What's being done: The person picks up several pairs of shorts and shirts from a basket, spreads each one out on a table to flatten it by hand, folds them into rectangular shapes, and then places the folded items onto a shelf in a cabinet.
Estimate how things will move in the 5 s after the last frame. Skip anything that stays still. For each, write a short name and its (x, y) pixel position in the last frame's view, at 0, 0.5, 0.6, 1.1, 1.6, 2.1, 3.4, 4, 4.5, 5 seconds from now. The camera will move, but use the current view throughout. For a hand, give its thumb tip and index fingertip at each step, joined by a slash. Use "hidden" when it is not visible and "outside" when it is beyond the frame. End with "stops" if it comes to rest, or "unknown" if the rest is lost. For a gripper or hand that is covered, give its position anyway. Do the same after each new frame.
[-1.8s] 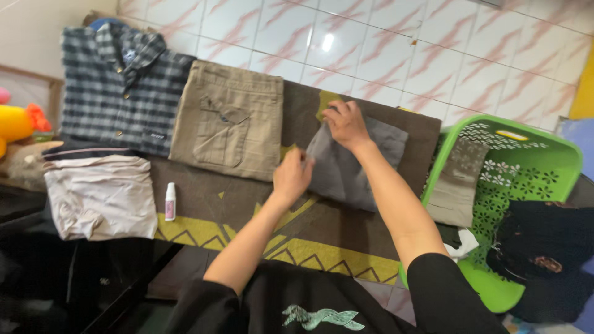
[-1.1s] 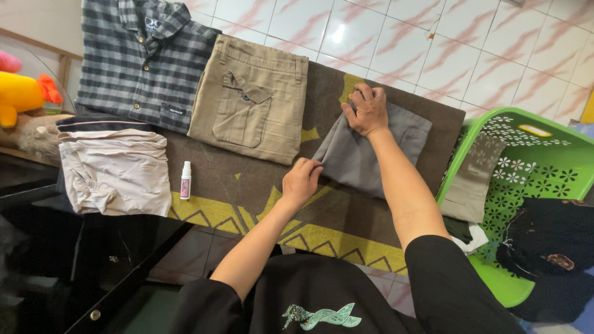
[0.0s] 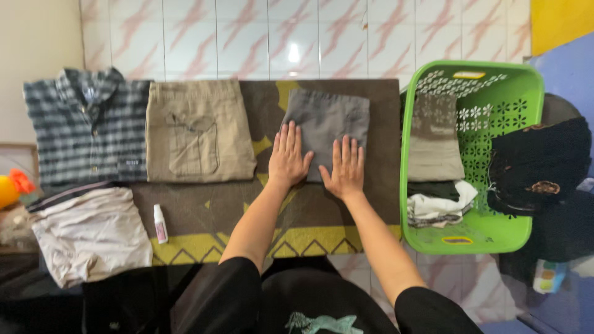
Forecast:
gray folded shorts: (327, 136) (322, 136) (319, 138) (334, 101) (313, 138) (321, 154) (344, 181) (302, 140) (293, 127) (296, 124)
left hand: (311, 153)/(295, 127) (296, 111)/(273, 108) (296, 114)/(276, 115) (279, 109)/(281, 100) (292, 186)/(297, 178) (316, 206)/(319, 204) (359, 148)/(354, 132) (262, 115)/(252, 99) (257, 86)/(244, 82) (282, 121)/(264, 95)
right hand: (321, 167)/(337, 141) (358, 119)/(377, 113) (355, 118)/(370, 114) (370, 112)/(377, 94) (364, 163)/(359, 151) (357, 148)/(363, 134) (375, 196)/(381, 192) (341, 118)/(345, 104) (322, 89)/(324, 85) (295, 114)/(304, 80)

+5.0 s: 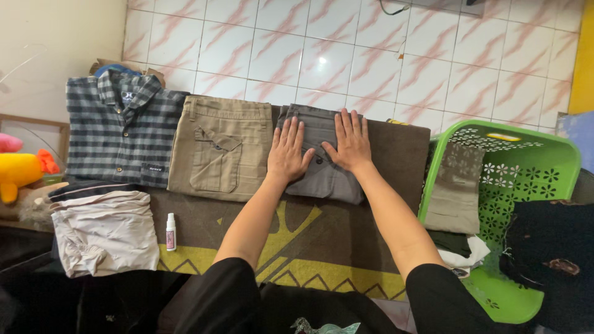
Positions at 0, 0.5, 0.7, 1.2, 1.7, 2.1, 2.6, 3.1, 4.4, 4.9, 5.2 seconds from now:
dark green cargo shorts: (450, 243) (450, 243) (450, 243) (450, 243) (450, 243) (440, 241) (438, 232) (486, 278) (405, 259) (406, 253) (390, 258)
left hand: (312, 150)/(299, 123) (309, 168)/(297, 142) (309, 170)/(297, 142) (339, 209)/(325, 182) (409, 258)/(405, 232) (414, 243)/(416, 238) (407, 223)/(401, 221) (513, 245)/(493, 240) (314, 247)/(312, 232) (327, 218)/(321, 210) (366, 223)/(368, 213)
right hand: (324, 145)/(339, 114) (321, 196)/(337, 157) (322, 193)/(338, 155) (366, 220)/(399, 195) (456, 262)/(479, 253) (455, 240)/(453, 235) (442, 249)/(440, 242) (499, 240)/(498, 233) (511, 226)/(515, 220) (511, 225)/(513, 225) (405, 230)/(422, 205)

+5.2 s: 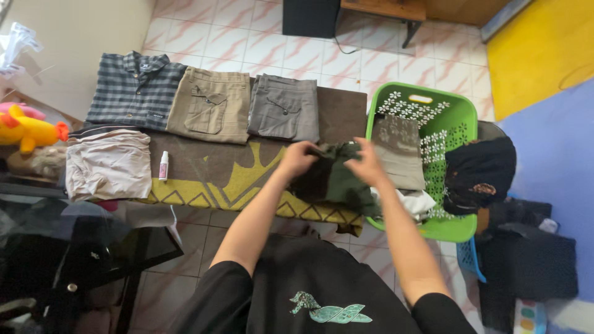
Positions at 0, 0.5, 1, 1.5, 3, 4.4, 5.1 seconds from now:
gray folded shorts: (284, 109) (284, 109) (286, 114) (288, 121) (210, 115) (208, 98) (208, 98)
dark green cargo shorts: (336, 178) (332, 172) (309, 165) (309, 165) (309, 165) (309, 165) (331, 173)
left hand: (316, 157)/(317, 150) (271, 143)/(261, 142) (261, 105)/(250, 107) (270, 101)/(258, 103) (187, 90)/(185, 96) (195, 122)/(186, 100) (297, 164)/(279, 130)
right hand: (349, 162)/(358, 140) (302, 155)/(303, 139) (313, 101)/(322, 99) (312, 107)/(316, 108) (242, 102)/(247, 103) (212, 143)/(222, 109) (312, 145)/(312, 141)

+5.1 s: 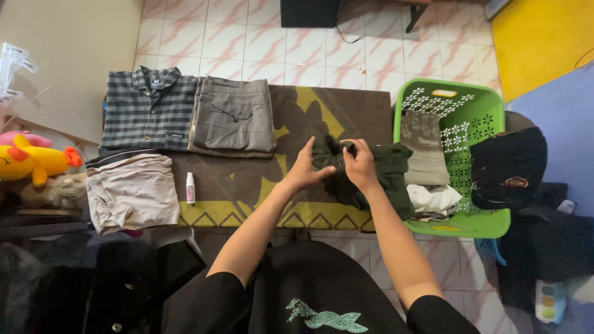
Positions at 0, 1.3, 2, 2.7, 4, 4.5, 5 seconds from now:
dark green cargo shorts: (367, 176) (351, 209) (350, 212) (324, 162) (318, 170) (318, 164) (312, 162)
left hand: (333, 171)/(312, 136) (243, 205)/(230, 214) (243, 183)/(240, 185) (270, 87)/(267, 87) (325, 121)/(319, 121) (324, 122)/(312, 111) (367, 169)/(368, 154)
right hand: (347, 150)/(345, 145) (452, 183)/(460, 181) (450, 168)/(452, 163) (382, 97)/(386, 96) (336, 185)/(344, 164) (379, 217)/(396, 205) (396, 224)/(400, 223)

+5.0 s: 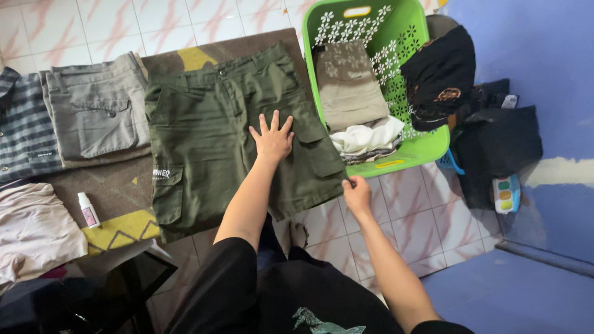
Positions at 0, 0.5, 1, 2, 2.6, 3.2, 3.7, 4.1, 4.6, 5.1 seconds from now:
small white spray bottle: (88, 210) (88, 210) (88, 210) (136, 183) (204, 178) (236, 221) (266, 223) (280, 241) (297, 225) (322, 212)
left hand: (292, 134)/(290, 116) (270, 159)/(251, 140) (189, 200)/(161, 196) (145, 192)/(135, 187) (205, 192)/(198, 181) (251, 218)/(248, 215) (274, 227)/(268, 217) (291, 245)/(283, 237) (304, 231)/(298, 219) (327, 224)/(321, 218)
right hand: (343, 181)/(347, 179) (307, 168)/(318, 150) (258, 180)/(254, 152) (192, 172)/(192, 166) (199, 159)/(209, 179) (226, 215)/(243, 222) (263, 213)/(269, 222) (276, 230)/(283, 241) (297, 215)/(299, 223) (323, 202)/(322, 215)

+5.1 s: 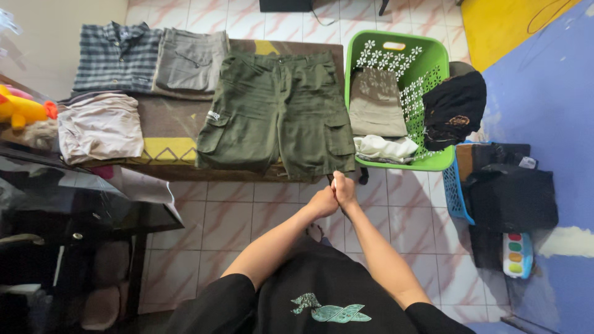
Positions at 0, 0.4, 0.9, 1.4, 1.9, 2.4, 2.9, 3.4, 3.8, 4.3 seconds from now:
dark green cargo shorts: (278, 111) (278, 111) (278, 111) (278, 111) (278, 111) (278, 111) (273, 115) (275, 121) (291, 115) (312, 124)
small white spray bottle: (334, 185) (341, 167) (317, 152) (288, 146) (183, 138) (155, 135) (155, 143) stops
left hand: (336, 198)/(332, 195) (340, 177)/(334, 170) (324, 165)/(315, 157) (296, 162)/(288, 153) (188, 141)/(186, 143) (165, 138)/(155, 142) (206, 148)/(196, 147) (214, 160)/(203, 158) (264, 161)/(261, 148) (350, 167)/(340, 161)
right hand: (337, 173)/(333, 188) (346, 156)/(339, 168) (317, 138)/(316, 154) (293, 135)/(291, 151) (194, 142)/(192, 138) (186, 133)/(187, 128) (230, 61)/(229, 62) (225, 59)/(232, 60) (266, 47)/(267, 38) (324, 57)/(327, 49)

